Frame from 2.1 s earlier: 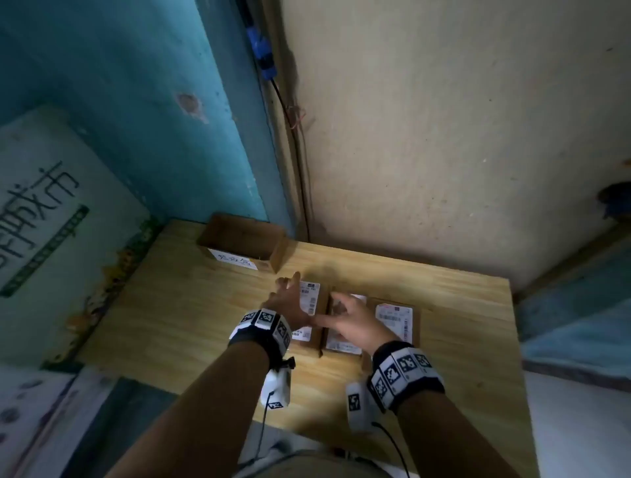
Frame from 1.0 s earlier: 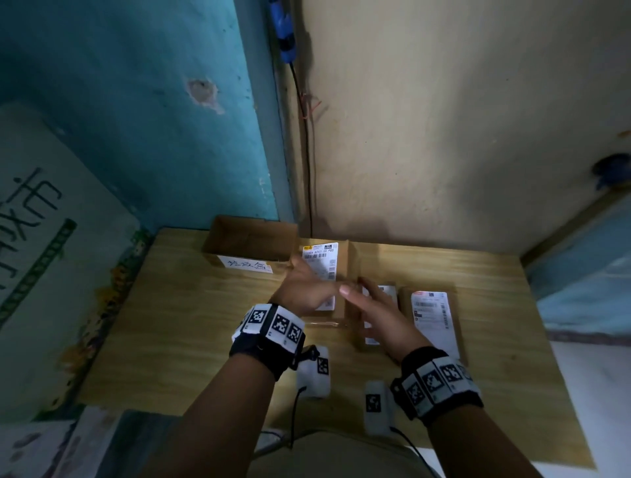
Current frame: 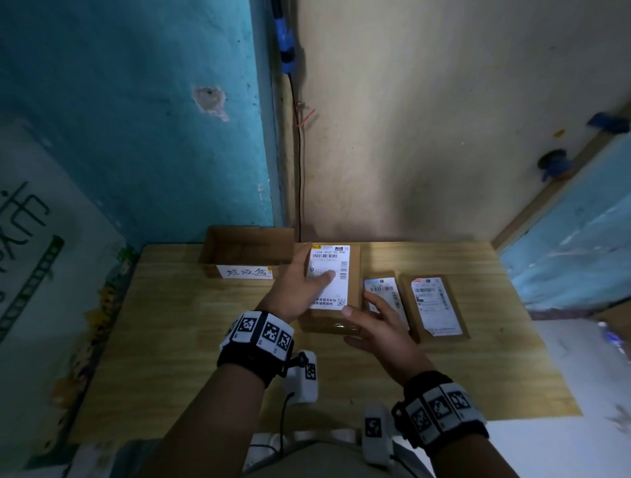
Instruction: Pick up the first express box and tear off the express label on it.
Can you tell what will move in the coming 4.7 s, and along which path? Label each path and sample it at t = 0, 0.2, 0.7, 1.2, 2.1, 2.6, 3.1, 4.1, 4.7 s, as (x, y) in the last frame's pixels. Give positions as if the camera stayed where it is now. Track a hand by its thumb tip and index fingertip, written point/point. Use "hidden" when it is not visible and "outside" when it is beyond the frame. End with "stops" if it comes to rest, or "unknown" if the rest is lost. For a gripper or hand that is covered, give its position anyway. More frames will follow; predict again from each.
taped brown cardboard express box: (332, 287) (335, 285) (334, 274) (330, 271) (333, 280) (337, 279) stops
white express label: (328, 277) (330, 273) (329, 260) (324, 256) (327, 260) stops
left hand: (332, 270)/(323, 246) (330, 276)/(313, 241) (347, 291)/(341, 259) (338, 279)/(336, 255) (345, 280)/(351, 278) (344, 285)/(342, 286) (330, 280)/(327, 278) (339, 285)/(338, 287) (339, 289)/(339, 289)
right hand: (339, 310)/(357, 290) (343, 303)/(357, 287) (350, 283)/(355, 276) (346, 275)/(358, 269) (355, 277)/(354, 279) (355, 278)/(362, 278) (350, 281)/(364, 276) stops

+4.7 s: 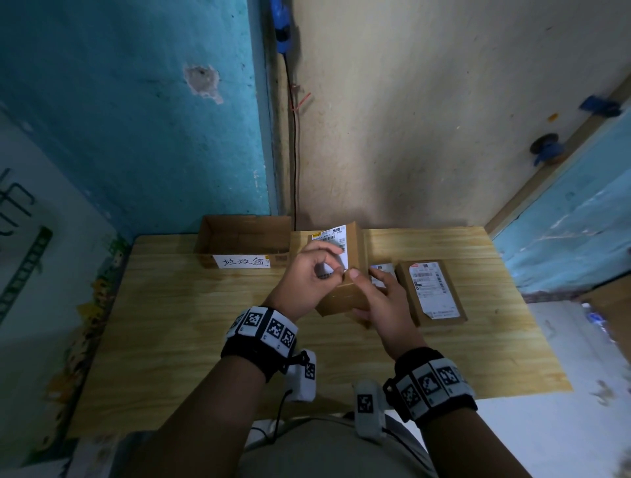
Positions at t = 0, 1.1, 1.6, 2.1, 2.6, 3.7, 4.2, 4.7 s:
taped brown cardboard express box: (338, 268) (343, 274) (341, 272) (341, 269) (337, 270) (391, 255) (414, 283) (409, 282)
white express label: (331, 249) (337, 255) (335, 253) (335, 249) (333, 249) (385, 232) (403, 256) (402, 256)
left hand: (340, 275)/(340, 275) (343, 277)/(343, 278) (343, 268)/(344, 270) (340, 262)/(345, 265) (343, 272)/(342, 273) (396, 251)/(398, 250) (416, 269)/(415, 262) (410, 266)/(408, 257)
right hand: (353, 270)/(366, 263) (360, 275)/(371, 269) (358, 269)/(367, 268) (357, 264)/(366, 264) (354, 269)/(368, 266) (402, 248)/(395, 251) (425, 268)/(422, 271) (418, 265)/(408, 276)

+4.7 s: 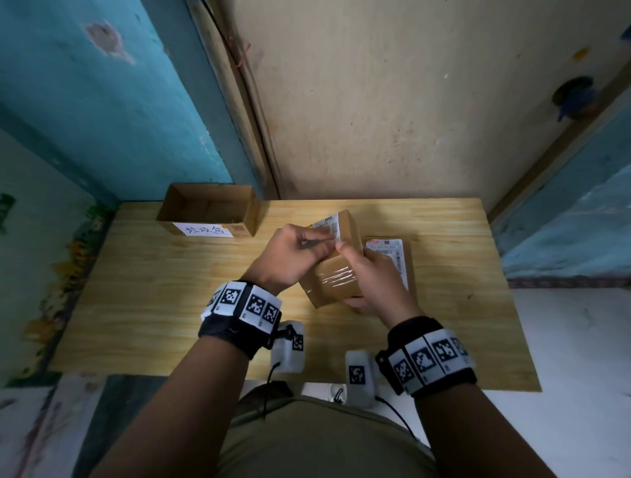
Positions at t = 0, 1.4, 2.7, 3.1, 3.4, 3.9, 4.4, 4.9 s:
white express label: (326, 232) (316, 235) (322, 238) (328, 246) (324, 248) (321, 247) (319, 245) (325, 241)
left hand: (332, 243)/(336, 233) (319, 243)/(323, 246) (324, 245)/(318, 256) (329, 252)/(328, 257) (323, 254)/(323, 262) (319, 252)/(317, 261) (317, 250)/(314, 261) (323, 245)/(321, 255)
right hand: (336, 242)/(337, 253) (326, 238)/(329, 235) (334, 242)/(342, 236) (343, 248)/(346, 244) (336, 252)/(338, 248) (333, 249)/(337, 245) (332, 247)/(338, 246) (337, 246)/(339, 254)

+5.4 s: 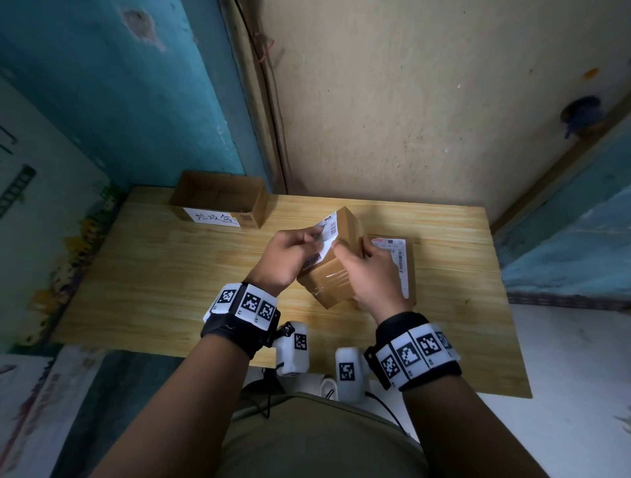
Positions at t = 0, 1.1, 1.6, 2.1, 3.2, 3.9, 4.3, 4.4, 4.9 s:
left hand: (320, 246)/(318, 254) (324, 242)/(326, 246) (321, 242)/(326, 246) (318, 245)/(324, 246) (332, 244)/(330, 248) (331, 247)/(321, 253) (329, 244)/(318, 250) stops
right hand: (331, 242)/(337, 240) (341, 240)/(341, 246) (339, 239)/(341, 245) (337, 240)/(340, 243) (338, 237)/(341, 240) (343, 242)/(347, 245) (344, 240)/(348, 245) stops

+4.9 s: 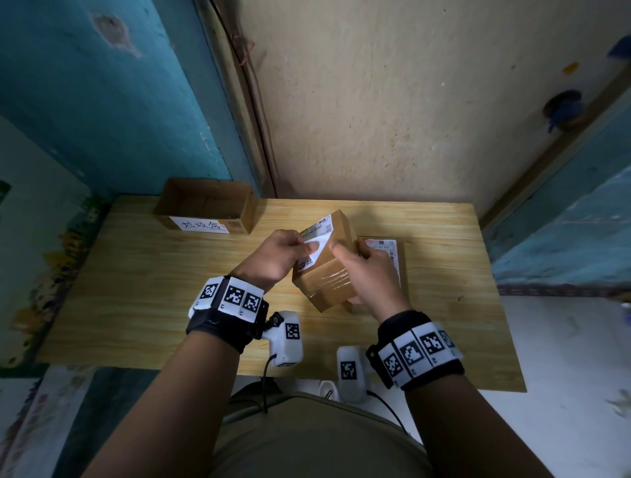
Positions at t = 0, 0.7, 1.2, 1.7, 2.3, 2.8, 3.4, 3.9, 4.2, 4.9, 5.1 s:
left hand: (314, 244)/(307, 255) (315, 247)/(313, 256) (317, 244)/(311, 251) (314, 244)/(307, 251) (314, 243)/(308, 256) (313, 247)/(307, 258) (309, 245)/(302, 251) (305, 244)/(297, 251) (306, 243)/(298, 248) (301, 246)/(291, 253) (299, 246)/(290, 251)
right hand: (332, 241)/(337, 246) (337, 242)/(339, 249) (335, 240)/(339, 251) (333, 241)/(338, 250) (333, 240)/(332, 255) (334, 244)/(336, 245) (331, 241)/(331, 250) (326, 239)/(328, 252) (326, 235)/(328, 254) (319, 239)/(335, 238) (319, 234)/(331, 239)

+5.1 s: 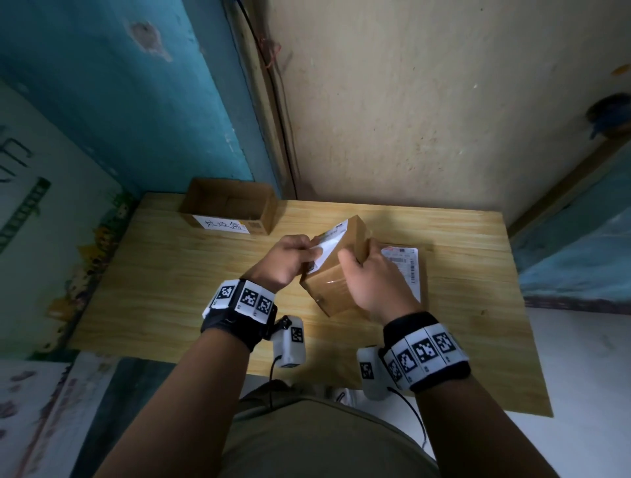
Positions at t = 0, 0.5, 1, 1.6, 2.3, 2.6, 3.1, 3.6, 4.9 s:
taped brown cardboard express box: (335, 266) (335, 260) (316, 262) (292, 267) (252, 262) (276, 262) (307, 257) (310, 257) (306, 262)
white express label: (327, 245) (327, 236) (308, 240) (284, 244) (244, 238) (268, 237) (299, 232) (302, 234) (292, 241)
left hand: (318, 253)/(309, 258) (322, 241)/(310, 246) (305, 242)/(292, 246) (283, 244)/(267, 252) (246, 238)/(231, 246) (269, 237)/(262, 245) (299, 233)/(291, 243) (298, 239)/(302, 239) (287, 244)/(281, 249)
right hand: (339, 243)/(351, 246) (346, 228)/(362, 230) (324, 239)/(334, 244) (307, 248)/(323, 243) (266, 242)/(261, 248) (290, 245)/(285, 252) (324, 241)/(319, 245) (320, 240)/(339, 237) (313, 251)/(342, 232)

